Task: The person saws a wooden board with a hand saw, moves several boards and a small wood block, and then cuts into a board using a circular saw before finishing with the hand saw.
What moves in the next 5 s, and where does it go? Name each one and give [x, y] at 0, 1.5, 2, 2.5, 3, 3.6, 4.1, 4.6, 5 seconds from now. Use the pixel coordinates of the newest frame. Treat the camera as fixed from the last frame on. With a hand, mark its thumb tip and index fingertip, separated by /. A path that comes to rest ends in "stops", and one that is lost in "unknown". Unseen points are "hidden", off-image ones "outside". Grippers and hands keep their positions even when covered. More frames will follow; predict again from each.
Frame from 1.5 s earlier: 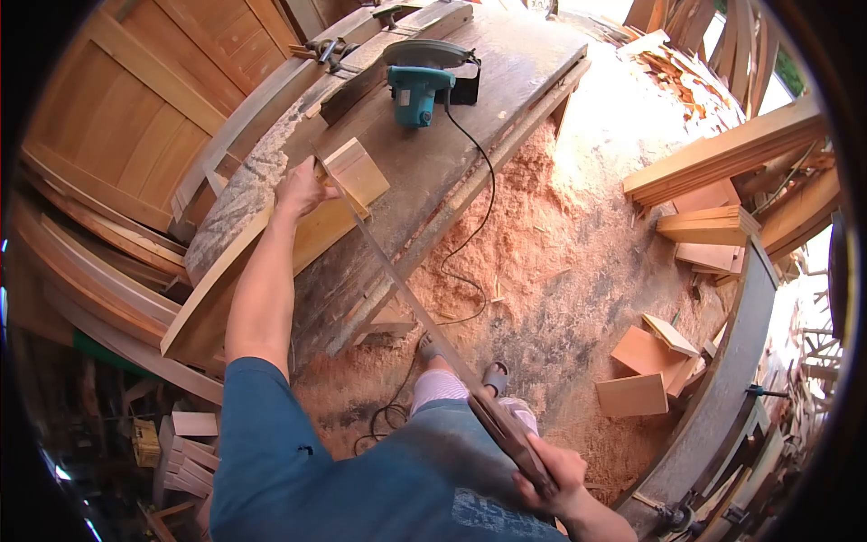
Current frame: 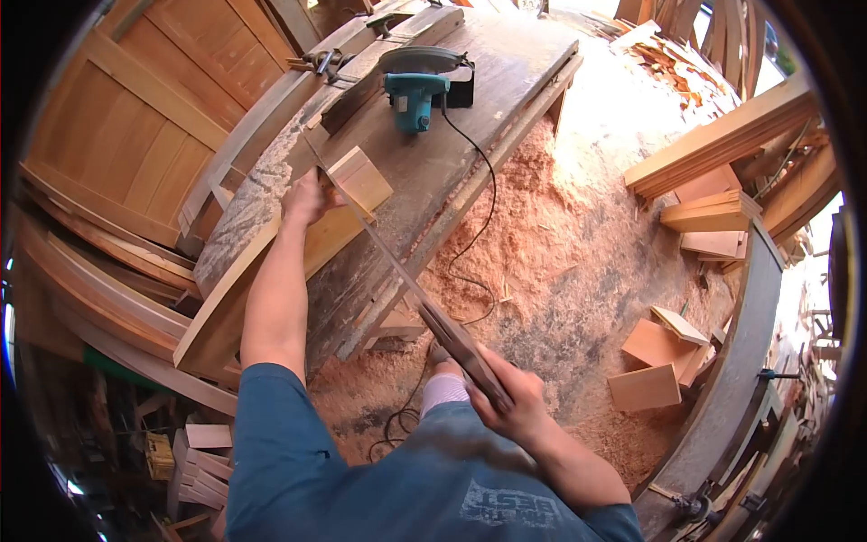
hand saw with dark wooden handle: [410, 285] [364, 214] [388, 243] [412, 273] [475, 236] [469, 251] [469, 272] [452, 290] [427, 243]
left hand: [347, 200]/[325, 177] [342, 199]/[325, 180] [343, 203]/[326, 182] [343, 203]/[326, 185] [346, 171]/[323, 187] [349, 171]/[340, 167] stops
right hand: [468, 395]/[484, 349] [394, 289]/[405, 250] [424, 326]/[435, 282] [450, 364]/[461, 318] [536, 388]/[554, 345] [561, 348]/[544, 338] [562, 357]/[540, 355] [574, 378]/[548, 382] [517, 299]/[503, 302]

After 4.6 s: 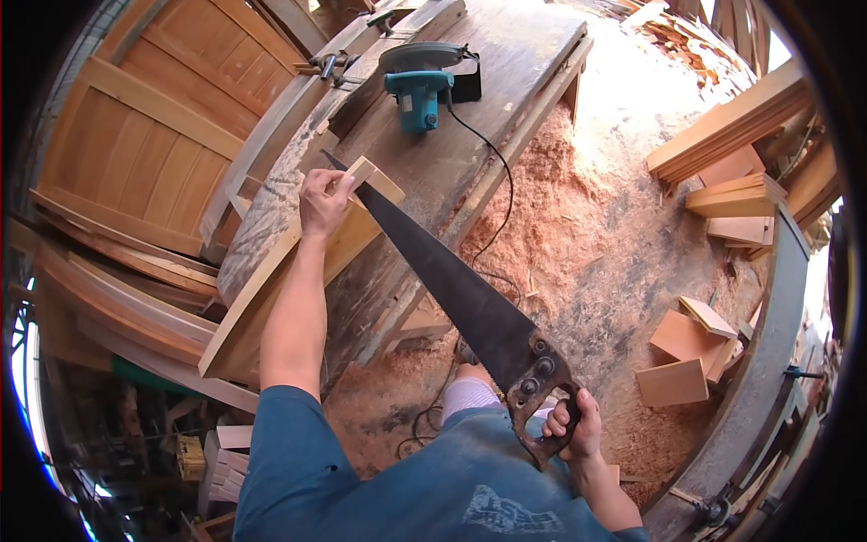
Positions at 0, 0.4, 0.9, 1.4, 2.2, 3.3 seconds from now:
hand saw with dark wooden handle: [463, 298] [432, 253] [410, 230] [542, 243] [673, 216] [287, 180]
small wood offcut block: [358, 172] [358, 172] [355, 168] [316, 170] hidden hidden
left hand: [349, 180]/[342, 177] [351, 180]/[343, 180] [350, 178]/[342, 179] [319, 184]/[319, 188] [514, 144]/[515, 158] [453, 316]/[458, 325]
right hand: [590, 388]/[564, 392] [527, 309]/[514, 312] [502, 288]/[489, 288] [673, 380]/[633, 388] [678, 382]/[662, 361] [344, 177]/[334, 169]

